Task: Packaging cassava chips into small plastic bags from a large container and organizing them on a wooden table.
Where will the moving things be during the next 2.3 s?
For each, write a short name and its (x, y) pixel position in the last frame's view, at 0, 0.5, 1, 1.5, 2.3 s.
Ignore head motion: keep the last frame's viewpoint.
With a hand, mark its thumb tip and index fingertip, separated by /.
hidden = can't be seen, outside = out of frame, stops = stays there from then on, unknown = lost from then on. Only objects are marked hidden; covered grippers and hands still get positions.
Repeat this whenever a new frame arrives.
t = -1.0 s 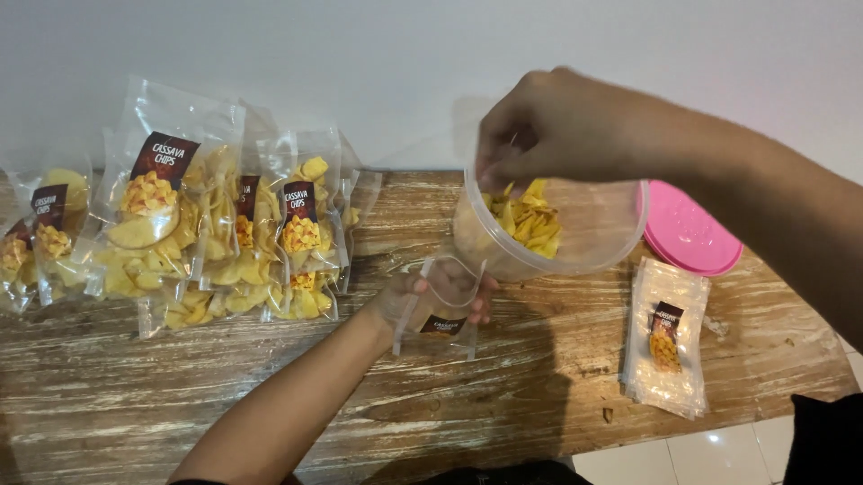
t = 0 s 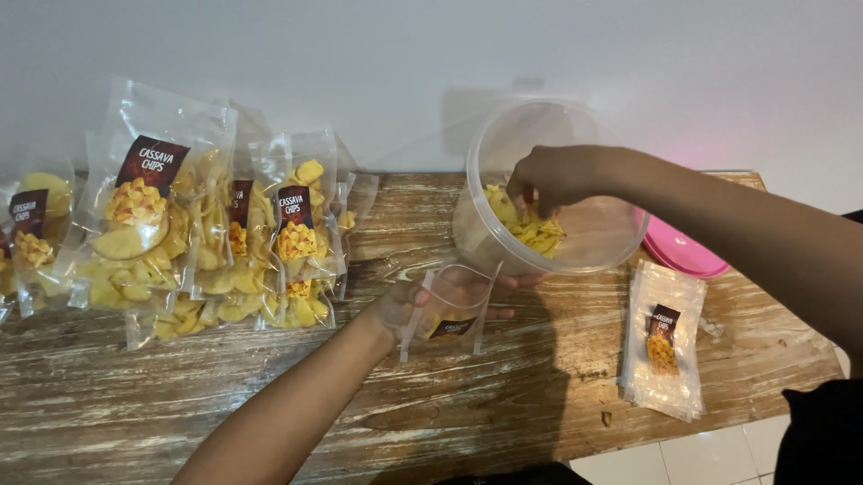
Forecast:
pinch of yellow cassava chips: hidden (541, 194) (548, 198) (474, 271) (452, 317)
left hand: (412, 300)/(509, 283) (427, 294)/(506, 276) (432, 297)/(514, 286) (443, 298)/(474, 302) (432, 304)/(524, 293)
right hand: (543, 218)/(516, 204) (550, 201)/(511, 161) (573, 205)/(543, 181) (486, 275)/(456, 272) (537, 244)/(492, 214)

